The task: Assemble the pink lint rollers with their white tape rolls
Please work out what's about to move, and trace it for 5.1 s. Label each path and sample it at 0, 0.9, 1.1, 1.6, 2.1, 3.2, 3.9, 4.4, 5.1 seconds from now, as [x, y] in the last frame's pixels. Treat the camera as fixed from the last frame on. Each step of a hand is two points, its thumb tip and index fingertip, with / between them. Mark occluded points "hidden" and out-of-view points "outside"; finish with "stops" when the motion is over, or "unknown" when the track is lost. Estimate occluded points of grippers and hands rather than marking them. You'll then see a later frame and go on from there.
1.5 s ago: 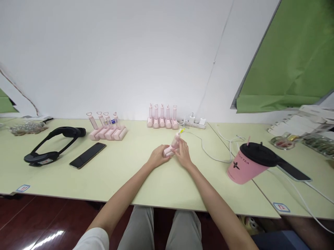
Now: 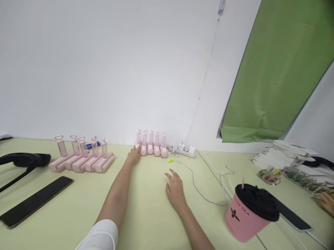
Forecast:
pink roller frame: [138, 148] [149, 181] [161, 181] [162, 182] [162, 180] [136, 172] [130, 179] [130, 179] [134, 176]
white tape roll: hidden hidden hidden [157, 181] [157, 176] [137, 169] [130, 174] [130, 174] [132, 172]
translucent pink roller cover: hidden hidden hidden [156, 182] [123, 168] [109, 173] stops
translucent pink roller handle: [138, 138] [159, 175] [172, 175] [173, 180] [170, 184] [174, 174] [160, 193] [148, 174] [171, 181]
pink heart-shaped handle cap: [139, 130] [166, 172] [179, 173] hidden hidden hidden [165, 194] [172, 185] [178, 186]
left hand: [139, 153]/[140, 147] [147, 188]/[154, 180] [158, 190]/[164, 181] unknown
right hand: [171, 185]/[165, 175] [168, 190]/[155, 183] [174, 183]/[167, 172] [178, 179]/[178, 174] [175, 184]/[176, 185] [178, 181]/[177, 179] [165, 191]/[166, 192] [169, 183]/[170, 192] [180, 180]/[181, 174]

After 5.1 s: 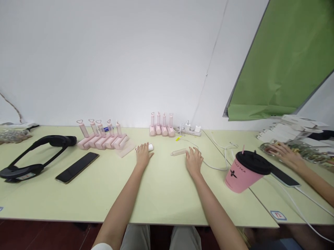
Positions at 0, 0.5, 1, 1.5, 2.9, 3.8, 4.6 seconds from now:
pink roller frame: [148, 150] [173, 160] [174, 161] [174, 165] [147, 147] [139, 144] [139, 144]
white tape roll: [146, 147] [174, 156] [174, 155] [176, 160] [192, 141] [170, 158] [167, 159]
round pink roll end cap: hidden hidden hidden hidden [193, 137] [179, 158] [176, 159]
left hand: [153, 151]/[150, 143] [176, 161]/[175, 152] [167, 158]/[167, 151] [176, 164]/[172, 162] [156, 163]/[155, 162] [163, 160]/[163, 156] [163, 162]/[165, 154]
right hand: [187, 152]/[188, 148] [176, 153]/[174, 146] [183, 149]/[178, 150] [182, 153]/[179, 157] [191, 133]/[186, 140] [174, 159]/[175, 154] [171, 164]/[172, 155]

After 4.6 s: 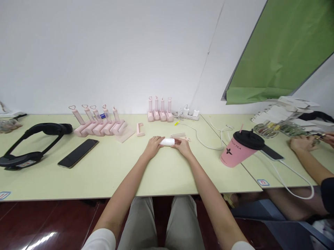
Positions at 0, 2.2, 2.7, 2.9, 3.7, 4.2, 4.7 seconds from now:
white tape roll: [168, 142] [172, 141] [168, 135] [168, 135] [168, 136] [175, 137] [176, 134]
round pink roll end cap: [176, 142] [184, 148] [176, 145] [176, 139] [170, 134] [181, 132] [184, 132]
round pink roll end cap: hidden hidden [153, 143] [153, 143] [153, 143] [158, 139] [164, 134]
left hand: [164, 145]/[166, 138] [174, 143]/[173, 136] [170, 139]/[165, 128] [170, 139]/[165, 128] [170, 139]/[169, 131] [161, 143]/[159, 131] [167, 136]/[164, 130]
right hand: [172, 146]/[172, 139] [189, 157]/[183, 148] [176, 146]/[175, 145] [177, 140]/[177, 139] [171, 136]/[168, 130] [179, 132]/[181, 132] [183, 131]/[184, 134]

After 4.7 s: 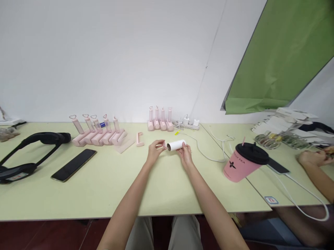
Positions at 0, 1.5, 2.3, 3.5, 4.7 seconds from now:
white tape roll: [176, 145] [153, 144] stops
translucent pink roller handle: [179, 146] [179, 146] [172, 144] [169, 156] [174, 158]
pink heart-shaped handle cap: hidden [186, 150] [184, 155] [174, 155] hidden
round pink roll end cap: [185, 143] [160, 145] hidden [161, 145] [161, 145]
round pink roll end cap: [164, 145] hidden [145, 144] stops
left hand: [167, 147]/[165, 141] [153, 143]/[147, 138] [167, 148]/[168, 144] [169, 159]/[165, 157] [172, 158]/[170, 160]
right hand: [183, 142]/[185, 145] [185, 151]/[186, 149] [183, 157]/[181, 156] [175, 154]/[173, 157] [178, 158]/[178, 160]

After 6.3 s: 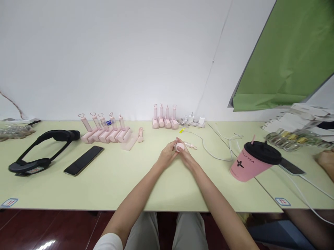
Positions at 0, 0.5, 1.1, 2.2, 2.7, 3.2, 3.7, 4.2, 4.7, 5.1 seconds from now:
pink roller frame: [141, 135] [141, 135] [164, 141] [175, 151] [177, 154] [177, 156] [176, 151] [179, 152] [180, 152] [185, 159]
left hand: [178, 152]/[177, 142] [158, 144]/[154, 133] [161, 148]/[163, 142] [170, 152]/[170, 142] [172, 155]/[173, 142] [173, 156]/[174, 143] [172, 153]/[171, 142] [181, 156]/[179, 139] [182, 157]/[178, 140] [188, 159]/[183, 142]
right hand: [178, 146]/[177, 138] [180, 145]/[180, 137] [174, 154]/[176, 146] [182, 148]/[182, 139] [180, 150]/[180, 142] [177, 152]/[178, 144] [183, 144]/[181, 138] [179, 146]/[179, 138] [183, 145]/[180, 141] [187, 144]/[187, 143]

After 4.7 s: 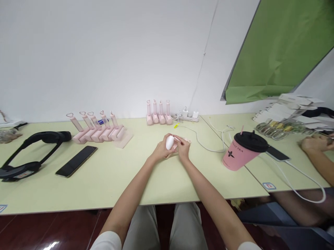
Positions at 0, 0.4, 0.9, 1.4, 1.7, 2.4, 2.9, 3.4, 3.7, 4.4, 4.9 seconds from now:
pink roller frame: [174, 147] [179, 153] [177, 154] [178, 157] [179, 156] [170, 142] [159, 139] [162, 142] [163, 144] [163, 136] [165, 138]
white tape roll: [170, 142] [177, 144] [174, 145] [176, 147] [177, 146] [165, 139] [154, 136] [157, 140] [158, 141] [159, 132] [161, 135]
translucent pink roller cover: [124, 140] [124, 140] [124, 140] [124, 140] [124, 140] [124, 140] [124, 140] [124, 140] [124, 140] [125, 138] [152, 138]
translucent pink roller handle: [177, 137] [177, 137] [177, 137] [177, 137] [177, 137] [177, 137] [171, 137] [171, 143] [172, 145] [170, 139] [171, 142]
left hand: [177, 151]/[172, 135] [182, 153]/[177, 137] [180, 152]/[173, 138] [182, 154]/[176, 142] [183, 154]/[175, 141] [172, 142]/[165, 135] [159, 135]/[158, 134] [162, 139]/[159, 136] [164, 141]/[161, 137] [126, 141]/[117, 136] [150, 144]/[150, 130]
right hand: [177, 140]/[174, 136] [181, 138]/[181, 137] [180, 139]/[177, 138] [181, 139]/[178, 140] [181, 139]/[178, 140] [181, 139]/[182, 134] [179, 141]/[174, 135] [175, 146]/[174, 141] [175, 147]/[174, 143] [174, 141]/[174, 140] [175, 142]/[174, 149]

